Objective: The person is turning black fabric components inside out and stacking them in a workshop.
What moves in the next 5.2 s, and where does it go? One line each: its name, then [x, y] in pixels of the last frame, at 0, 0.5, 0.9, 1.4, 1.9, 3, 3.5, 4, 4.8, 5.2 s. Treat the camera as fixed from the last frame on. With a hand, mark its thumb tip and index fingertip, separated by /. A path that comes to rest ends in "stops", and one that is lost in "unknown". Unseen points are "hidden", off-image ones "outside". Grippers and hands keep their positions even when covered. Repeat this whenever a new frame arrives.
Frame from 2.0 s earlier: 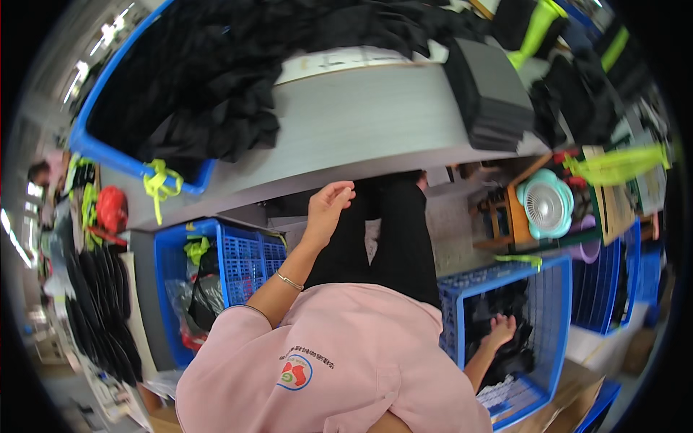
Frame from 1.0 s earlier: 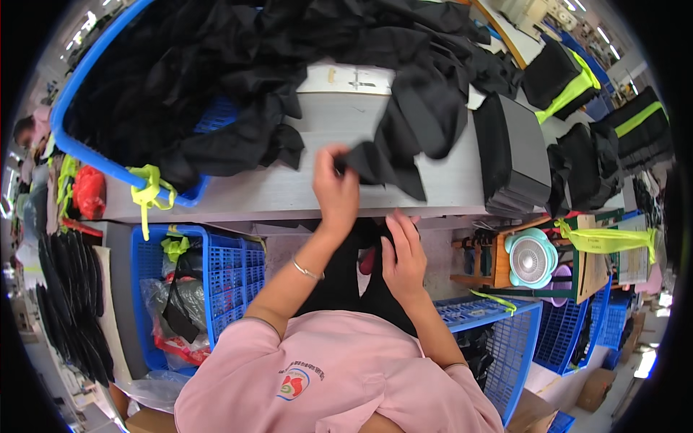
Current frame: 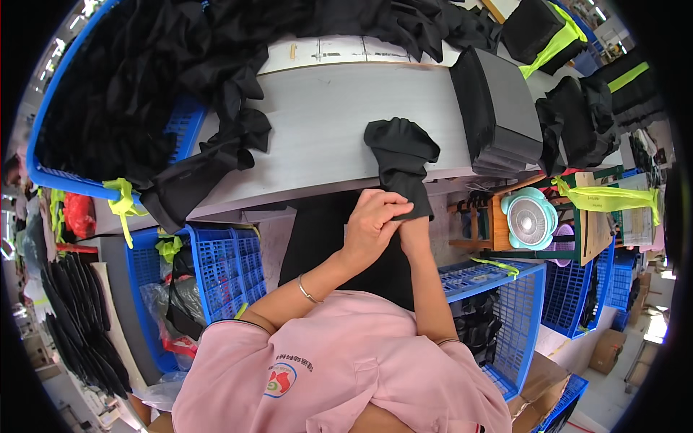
black fabric sleeve with loop: [402, 165] [393, 195] [418, 195] [396, 202] [397, 221] [432, 200] [353, 192] [378, 236] [377, 251] [342, 243]
crumpled black fabric piece: [193, 184] [193, 184] [184, 174] [221, 123] [226, 134] stops
left hand: [400, 221]/[411, 207] [411, 271]/[419, 262] [245, 166]/[220, 148] [247, 134]/[236, 120] [372, 191]/[374, 179] [401, 231]/[405, 228] [341, 122]/[341, 126] [378, 184]/[379, 193] [416, 241]/[419, 218] [387, 221]/[383, 196]
right hand: [397, 197]/[395, 188] [407, 191]/[403, 176] [419, 208]/[418, 194] [391, 213]/[393, 194] [383, 224]/[388, 199] [409, 190]/[412, 177] [373, 275]/[370, 248] [396, 210]/[397, 197] [319, 251]/[319, 258] [393, 219]/[401, 196]

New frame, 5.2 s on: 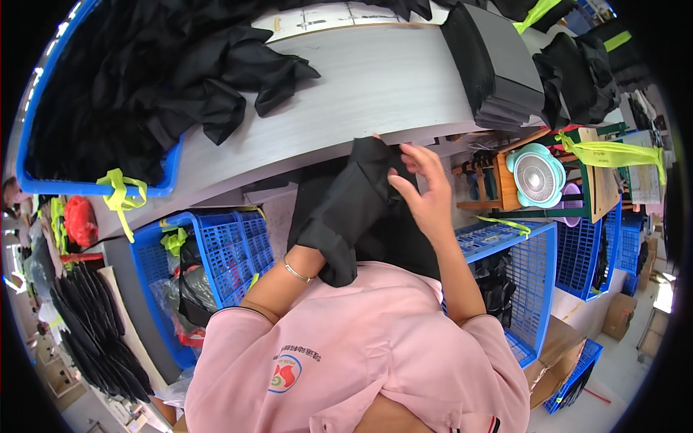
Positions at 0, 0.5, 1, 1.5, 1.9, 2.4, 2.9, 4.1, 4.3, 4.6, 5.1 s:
black fabric sleeve with loop: [349, 208] [347, 215] [357, 210] [342, 180] [340, 177] [339, 172] [375, 90] [387, 93] [379, 93] [384, 92] [375, 71]
left hand: [393, 180]/[386, 156] [350, 196]/[360, 182] [338, 213]/[356, 204] [315, 183]/[332, 171] [300, 189]/[313, 185] [304, 183]/[313, 175] [341, 149]/[344, 139] [371, 115]/[370, 102] [374, 118]/[370, 104] [373, 125]/[371, 108] [369, 116]/[352, 93]
right hand: [399, 178]/[406, 153] [407, 180]/[404, 169] [434, 163]/[419, 149] [410, 181]/[415, 157] [418, 181]/[412, 180] [414, 199]/[419, 166] [452, 76]/[461, 58] [427, 113]/[410, 104] [402, 117]/[388, 113] [371, 145]/[373, 135] [398, 119]/[410, 101]

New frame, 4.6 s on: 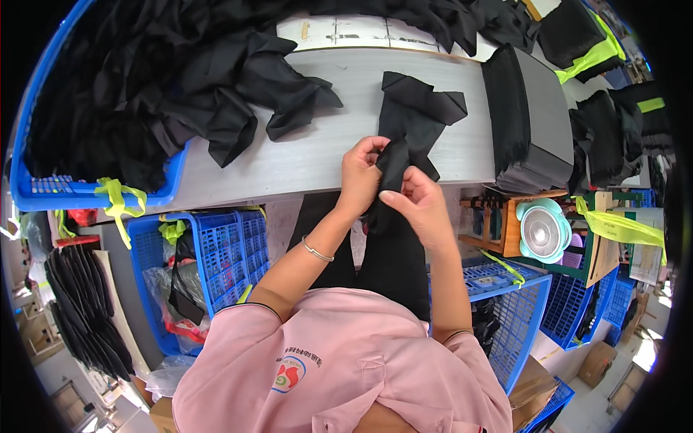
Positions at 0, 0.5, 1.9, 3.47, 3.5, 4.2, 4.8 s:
black fabric sleeve with loop: [409, 141] [405, 115] [410, 119] [418, 158] [427, 159] [445, 201] [432, 198]
grey rectangular insert panel: [545, 105] [545, 105] [373, 212] hidden hidden hidden hidden
left hand: [390, 166]/[392, 147] [388, 158]/[374, 129] [366, 233]/[409, 194] [388, 237]/[406, 217] [382, 240]/[395, 208] [393, 237]/[422, 210] [399, 249]/[423, 215]
right hand: [384, 195]/[388, 183] [417, 167]/[434, 148] [399, 282]/[402, 278] [413, 199]/[413, 185] [424, 198]/[422, 183] [452, 212]/[439, 191] [442, 207]/[428, 195]

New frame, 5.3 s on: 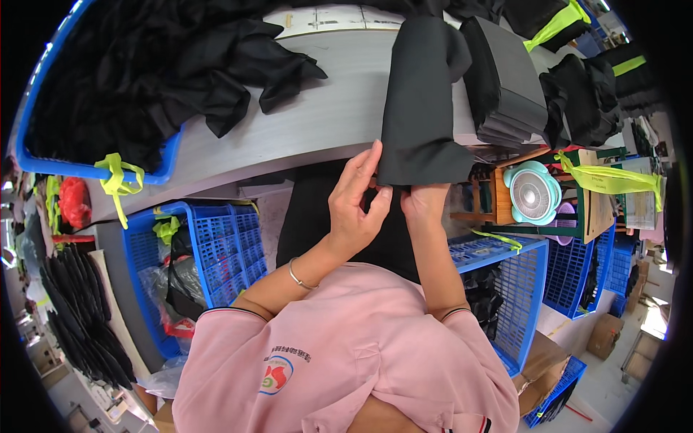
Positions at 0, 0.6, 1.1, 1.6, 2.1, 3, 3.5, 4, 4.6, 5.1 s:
black fabric sleeve with loop: [422, 106] [404, 97] [414, 96] [401, 100] [371, 160] [385, 196] [405, 205] [392, 201] [402, 221] [401, 171]
left hand: [380, 188]/[377, 142] [355, 169]/[360, 149] [374, 179]/[384, 172] [389, 188]/[391, 170] [358, 163]/[369, 159] [372, 190]/[371, 182] [383, 203]/[386, 185] [373, 203]/[372, 185] [367, 196]/[369, 183] [354, 147]/[361, 139]
right hand: [421, 148]/[424, 135] [397, 155]/[391, 146] [376, 171]/[378, 150] [365, 166]/[372, 155] [367, 236]/[368, 230] [412, 195]/[408, 193] [417, 188]/[423, 185] [427, 204]/[447, 190] [399, 235]/[405, 219] [416, 204]/[406, 205]

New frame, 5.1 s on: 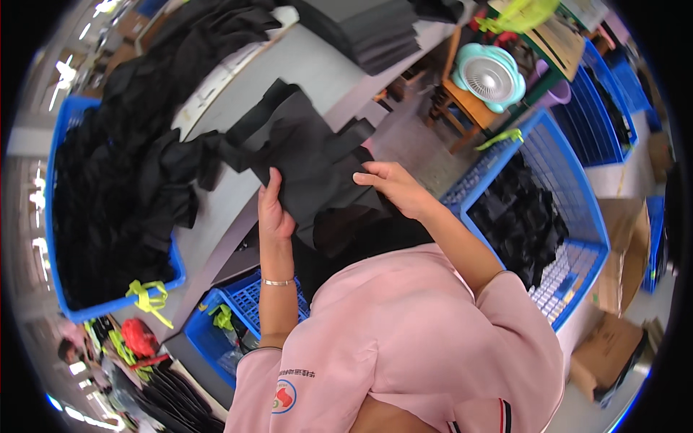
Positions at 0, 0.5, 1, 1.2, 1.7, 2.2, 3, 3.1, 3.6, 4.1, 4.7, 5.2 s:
black fabric sleeve with loop: [303, 162] [293, 153] [292, 155] [291, 154] [288, 154] [302, 149] [564, 213] [551, 191] [429, 157] [440, 168] [565, 241] hidden
left hand: [275, 169]/[284, 157] [299, 142]/[293, 118] [313, 155]/[305, 123] [314, 156]/[305, 124] [317, 157]/[306, 121] [310, 148]/[297, 115] [372, 195]/[376, 184] [410, 194]/[416, 184] [424, 169]/[426, 158] [429, 181]/[429, 170] [463, 223]/[467, 215] [503, 261]/[513, 223]
right hand: [354, 174]/[351, 180] [322, 148]/[319, 155] [295, 85]/[307, 88] [285, 95]/[295, 92] [297, 70]/[300, 75] [341, 173]/[337, 165] [552, 247]/[554, 244] [543, 235]/[544, 231] [463, 215]/[459, 205] [473, 221]/[468, 203] [564, 272]/[561, 268] [387, 105]/[382, 98]

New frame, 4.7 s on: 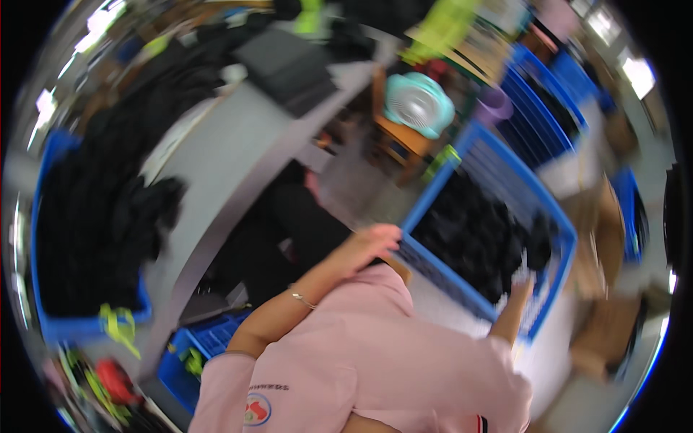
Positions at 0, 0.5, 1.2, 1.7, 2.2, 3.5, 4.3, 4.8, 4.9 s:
black fabric sleeve: [160, 204] [160, 204] [160, 204] [155, 199] [211, 169] [245, 179] [257, 156] [241, 171] [242, 172]
left hand: [393, 236]/[400, 230] [429, 256]/[435, 221] [278, 212]/[261, 174] [225, 213]/[232, 186] [222, 200]/[204, 191] [316, 213]/[312, 198] [298, 201]/[262, 164] [220, 162]/[228, 167] [221, 161]/[229, 169]
right hand: [531, 269]/[528, 268] [316, 144]/[310, 139] [194, 179]/[182, 177] [182, 183]/[178, 182] [250, 188]/[246, 188] [248, 184]/[241, 170] [244, 161]/[241, 140] [242, 181]/[236, 177] [241, 194]/[235, 188]

